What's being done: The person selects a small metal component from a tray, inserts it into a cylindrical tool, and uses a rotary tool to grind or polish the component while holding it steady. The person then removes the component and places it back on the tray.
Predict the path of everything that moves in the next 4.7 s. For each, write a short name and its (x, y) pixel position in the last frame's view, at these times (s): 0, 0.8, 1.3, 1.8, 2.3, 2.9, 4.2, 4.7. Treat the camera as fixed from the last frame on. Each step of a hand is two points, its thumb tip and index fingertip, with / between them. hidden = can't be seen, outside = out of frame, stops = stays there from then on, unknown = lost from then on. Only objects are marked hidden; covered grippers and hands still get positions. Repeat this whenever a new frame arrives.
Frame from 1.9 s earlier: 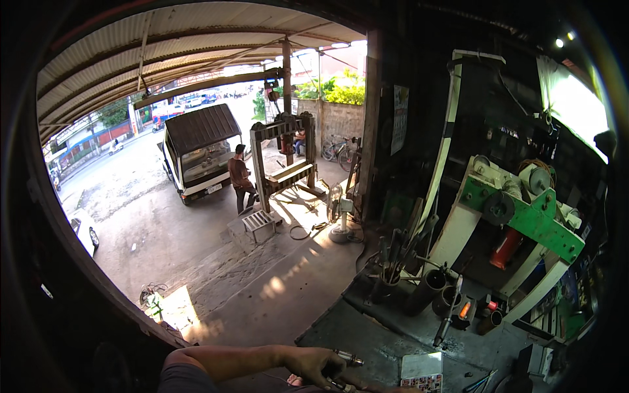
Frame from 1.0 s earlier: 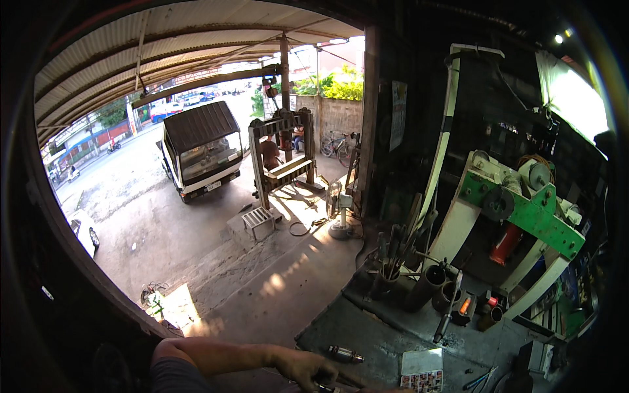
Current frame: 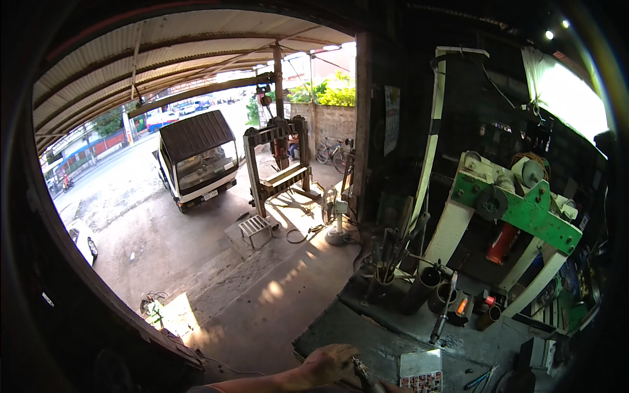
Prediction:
grey and red rotary tool: (369, 379) outside outside outside (369, 387) (365, 386) (338, 391) (345, 391)
left hand: (351, 364)/(357, 353) (328, 382)/(334, 371) (322, 383)/(326, 376) (314, 391)/(319, 385) (339, 366)/(352, 356) (344, 368)/(350, 354) (315, 392)/(319, 383) (321, 388)/(324, 379)
right hand: outside/(376, 382) outside/(368, 387) outside/(362, 389) outside/(358, 392) outside/(371, 383) outside/(369, 385) outside/(366, 391) outside/(362, 389)

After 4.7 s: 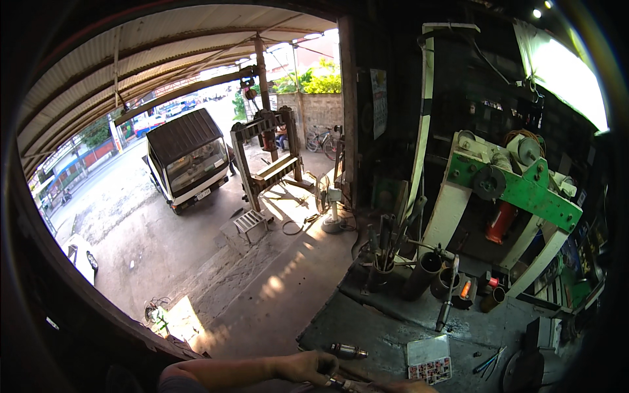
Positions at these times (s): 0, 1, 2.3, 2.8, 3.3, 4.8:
grey and red rotary tool: (354, 387) (372, 376) (379, 374) (371, 379) (348, 385) (358, 386)
left hand: (329, 385)/(332, 376) (352, 361)/(356, 350) (357, 351)/(364, 336) (342, 365)/(351, 356) (326, 388)/(331, 379) (322, 380)/(329, 373)
right hand: outside/(370, 383) outside/(384, 375) outside/(383, 371) outside/(386, 379) outside/(380, 388) outside/(377, 387)

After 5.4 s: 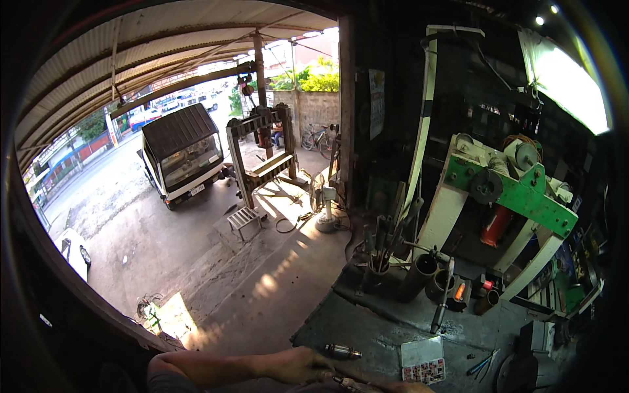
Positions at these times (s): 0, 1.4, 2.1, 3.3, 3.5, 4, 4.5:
grey and red rotary tool: (358, 386) outside outside (336, 382) (337, 388) outside outside
small reddish sanding drum: hidden hidden hidden (381, 373) (378, 381) (378, 390) (375, 392)
left hand: (328, 377)/(331, 375) (367, 368)/(369, 361) outside/(403, 380) outside/(338, 373) outside/(339, 376) outside/(335, 386) outside/(337, 386)
right hand: outside/(371, 386) outside outside/(405, 390) (380, 372)/(377, 365) (380, 381)/(378, 374) (381, 391)/(378, 384) (375, 392)/(373, 388)

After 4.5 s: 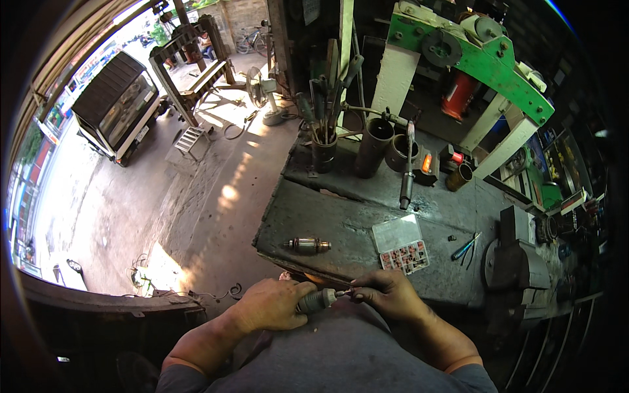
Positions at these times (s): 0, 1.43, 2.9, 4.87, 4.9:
grey and red rotary tool: (313, 302) (342, 258) (345, 292) (350, 275) (350, 275)
small reddish sanding drum: (353, 292) (297, 200) (278, 251) (293, 242) (293, 242)
left hand: (304, 319)/(310, 290) (302, 212)/(294, 187) (261, 246)/(281, 239) (294, 249)/(285, 223) (295, 249)/(286, 223)
right hand: (352, 293)/(349, 286) (365, 272)/(327, 264) (353, 318)/(349, 279) (354, 304)/(352, 269) (354, 304)/(353, 269)

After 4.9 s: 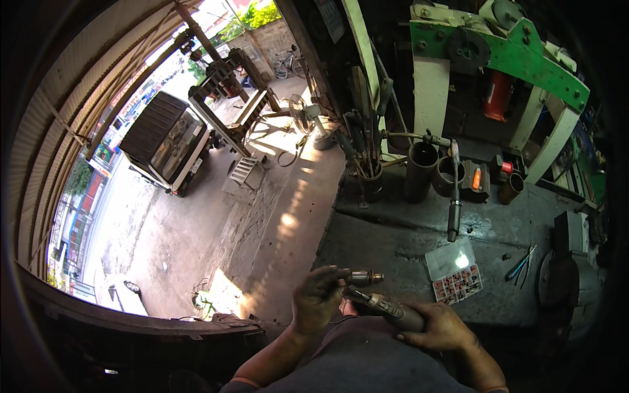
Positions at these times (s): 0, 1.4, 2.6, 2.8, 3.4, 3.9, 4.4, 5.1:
grey and red rotary tool: (395, 312) (394, 314) (384, 311) (377, 309) (368, 309) (384, 342) (396, 342) (369, 333)
small reddish sanding drum: (340, 283) (348, 281) (345, 276) (346, 272) (358, 277) (408, 306) (412, 306) (398, 301)
left hand: (343, 289)/(333, 266) (350, 290)/(344, 273) (346, 279)/(346, 264) (347, 275)/(347, 262) (360, 286)/(356, 263) (360, 355)/(370, 339) (323, 331)/(322, 317) (174, 391)/outside
right hand: (397, 341)/(399, 305) (389, 340)/(395, 307) (377, 333)/(387, 303) (369, 329)/(383, 303) (369, 320)/(364, 303) (397, 340)/(387, 325) (405, 339)/(401, 321) (374, 330)/(370, 313)

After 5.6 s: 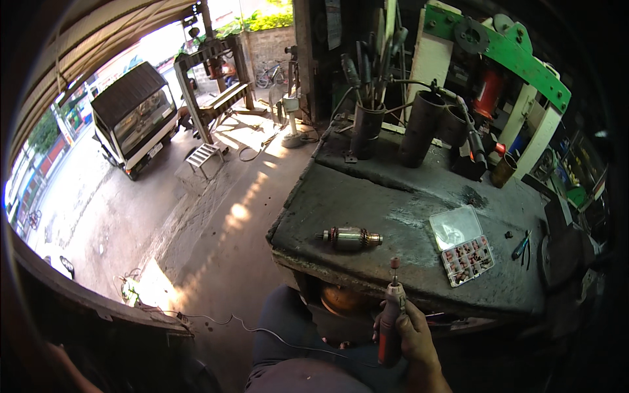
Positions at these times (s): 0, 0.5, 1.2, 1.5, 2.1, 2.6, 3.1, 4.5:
grey and red rotary tool: (391, 324) (423, 312) (413, 337) (400, 312) (400, 289) (393, 295) (397, 290) (391, 292)
metal motor armature: (349, 239) (349, 239) (357, 255) (358, 255) (362, 255) stops
small reddish sanding drum: (394, 263) (441, 243) (402, 292) (380, 277) (375, 258) (370, 265) (374, 260) (369, 264)
right hand: (403, 320)/(382, 302) (443, 293)/(421, 286) (402, 338)/(407, 321) (389, 313)/(398, 305) (388, 290)/(405, 291) (381, 299)/(400, 298) (385, 295)/(404, 294) (382, 298)/(399, 294)

